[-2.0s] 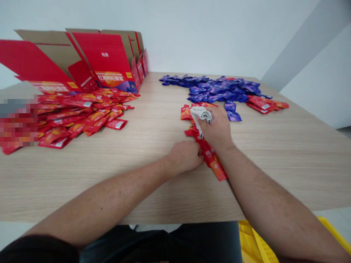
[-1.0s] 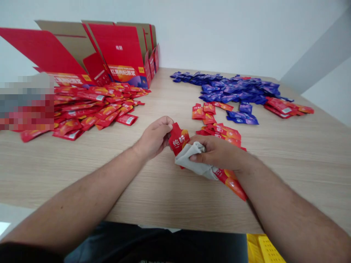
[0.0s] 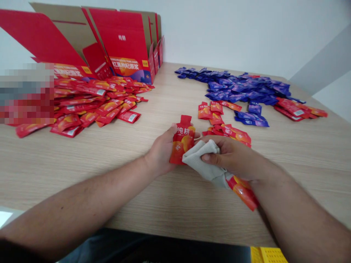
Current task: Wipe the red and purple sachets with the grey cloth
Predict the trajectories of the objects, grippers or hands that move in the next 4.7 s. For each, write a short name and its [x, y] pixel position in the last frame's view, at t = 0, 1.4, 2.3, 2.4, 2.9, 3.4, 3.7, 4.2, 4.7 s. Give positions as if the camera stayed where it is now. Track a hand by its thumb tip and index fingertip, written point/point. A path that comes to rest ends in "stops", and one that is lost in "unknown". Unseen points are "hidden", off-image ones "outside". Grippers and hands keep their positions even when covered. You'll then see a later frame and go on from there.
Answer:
grey cloth: [204, 161] [185, 168] [182, 178] [186, 173] [196, 149] [190, 160] [188, 158] [189, 169] [188, 168]
red sachet: [183, 142] [183, 151] [175, 147] [175, 147] [188, 159] [187, 155] [190, 160] [169, 132] [93, 83]
left hand: [177, 122]/[196, 134] [183, 130]/[199, 133] [174, 125]/[187, 128] [173, 127]/[183, 129] [189, 134]/[190, 134] [186, 135]/[192, 134] [189, 139]/[195, 137] [158, 108]/[164, 107] [73, 56]/[84, 59]
right hand: [197, 160]/[197, 154] [188, 169]/[180, 165] [185, 178]/[176, 172] [187, 175]/[180, 170] [197, 151]/[192, 144] [192, 158]/[186, 153] [192, 158]/[184, 154] [194, 166]/[182, 161] [195, 165]/[183, 161]

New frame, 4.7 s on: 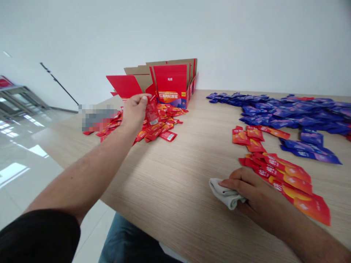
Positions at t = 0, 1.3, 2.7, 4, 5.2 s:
grey cloth: [225, 194] [234, 186] [275, 147] [238, 169] [220, 186]
red sachet: [152, 112] [138, 104] hidden hidden hidden
red sachet: [294, 211] [294, 211] [310, 249] [225, 176] [226, 166]
left hand: [146, 97]/[151, 98] [137, 104]/[138, 96] [279, 241]/[260, 198] [227, 157]/[236, 161] [220, 155]/[237, 165]
right hand: [234, 192]/[220, 185] [240, 186]/[227, 177] [272, 144]/[271, 140] [233, 165]/[235, 160] [224, 190]/[216, 182]

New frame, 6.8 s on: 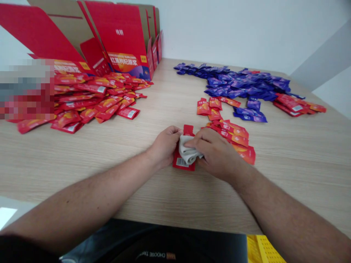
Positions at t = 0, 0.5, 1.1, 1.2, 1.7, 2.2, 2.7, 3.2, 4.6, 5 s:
grey cloth: [188, 150] [186, 159] [186, 163] [185, 164] [185, 164] [182, 164] [178, 167] [178, 166] [197, 177] [197, 177]
red sachet: [185, 150] [162, 122] [54, 50] [50, 48] [72, 74] hidden hidden hidden hidden hidden
red sachet: [234, 137] [234, 137] [234, 137] [234, 137] [234, 137] [234, 137] [234, 137] [234, 137] [172, 127] [172, 140]
left hand: [185, 133]/[183, 134] [158, 107]/[154, 109] [40, 41]/[43, 43] [40, 43]/[43, 46] [71, 71]/[72, 73] [136, 105]/[138, 104] [204, 130]/[205, 126] [206, 134]/[204, 133] [159, 96]/[159, 90] [164, 114]/[167, 108]
right hand: [193, 153]/[185, 147] [193, 157]/[184, 152] [195, 160]/[182, 157] [195, 160]/[182, 157] [196, 161]/[181, 158] [188, 166]/[178, 158] [184, 168]/[174, 161] [182, 167]/[174, 161] [196, 185]/[186, 174] [194, 184]/[188, 174]

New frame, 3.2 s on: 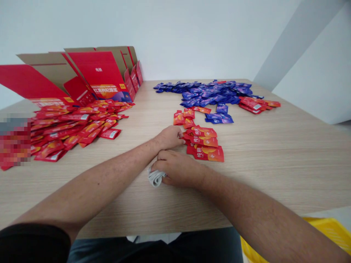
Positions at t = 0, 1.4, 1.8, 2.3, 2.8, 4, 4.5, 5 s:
grey cloth: [156, 176] [168, 182] [167, 182] [163, 177] [175, 149] [171, 139] [172, 140] [164, 155]
red sachet: [205, 141] [139, 142] [142, 153] [149, 149] [151, 146] [163, 155] [163, 154] [160, 146]
left hand: [183, 142]/[181, 141] [129, 118]/[127, 114] [137, 131]/[137, 126] [142, 128]/[160, 133] [141, 130]/[163, 138] [160, 141]/[172, 144] [161, 143]/[171, 146] [156, 140]/[168, 141]
right hand: [160, 176]/[152, 172] [168, 190]/[159, 181] [163, 189]/[159, 180] [158, 181]/[156, 176] [170, 149]/[171, 143] [171, 142]/[167, 136] [174, 140]/[171, 135] [167, 155]/[161, 151]

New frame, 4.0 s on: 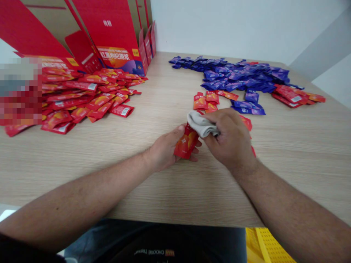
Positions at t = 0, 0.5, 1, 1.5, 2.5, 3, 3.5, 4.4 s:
grey cloth: [202, 125] [202, 126] [189, 143] [179, 162] [203, 127] [192, 156] [191, 146] [200, 145]
red sachet: [187, 142] [187, 141] [183, 132] [182, 134] [193, 143] [186, 130] [185, 138] [190, 145]
left hand: [184, 125]/[197, 131] [185, 127]/[198, 132] [177, 123]/[192, 126] [181, 124]/[193, 132] [193, 134]/[190, 133] [184, 131]/[184, 128] [183, 133]/[186, 128] [188, 135]/[191, 132]
right hand: [200, 129]/[197, 121] [204, 126]/[200, 119] [192, 143]/[186, 137] [183, 161]/[176, 158] [205, 129]/[199, 122] [195, 153]/[187, 153] [193, 147]/[186, 143] [196, 148]/[196, 141]

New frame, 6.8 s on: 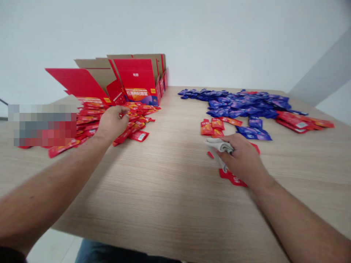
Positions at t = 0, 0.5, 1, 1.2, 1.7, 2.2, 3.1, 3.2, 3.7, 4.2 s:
grey cloth: [219, 150] [242, 134] [241, 133] [240, 134] [230, 167] [209, 183] [210, 177] [213, 162] [194, 191] [194, 175]
red sachet: [233, 178] [233, 178] [241, 178] [242, 179] [196, 170] [193, 167] [187, 167] [188, 169] [187, 175] [188, 179]
left hand: [128, 116]/[130, 113] [229, 176]/[219, 162] [230, 183]/[223, 180] [223, 175]/[223, 176] [191, 151]/[191, 150] [190, 150]/[190, 149] [183, 141]/[196, 149] [184, 141]/[202, 157] [191, 148]/[201, 155] [193, 150]/[202, 159]
right hand: [218, 148]/[215, 143] [241, 131]/[243, 128] [241, 130]/[241, 126] [239, 131]/[240, 128] [224, 162]/[217, 157] [203, 181]/[202, 176] [203, 173]/[204, 169] [209, 159]/[210, 154] [196, 191]/[190, 190] [199, 175]/[192, 172]

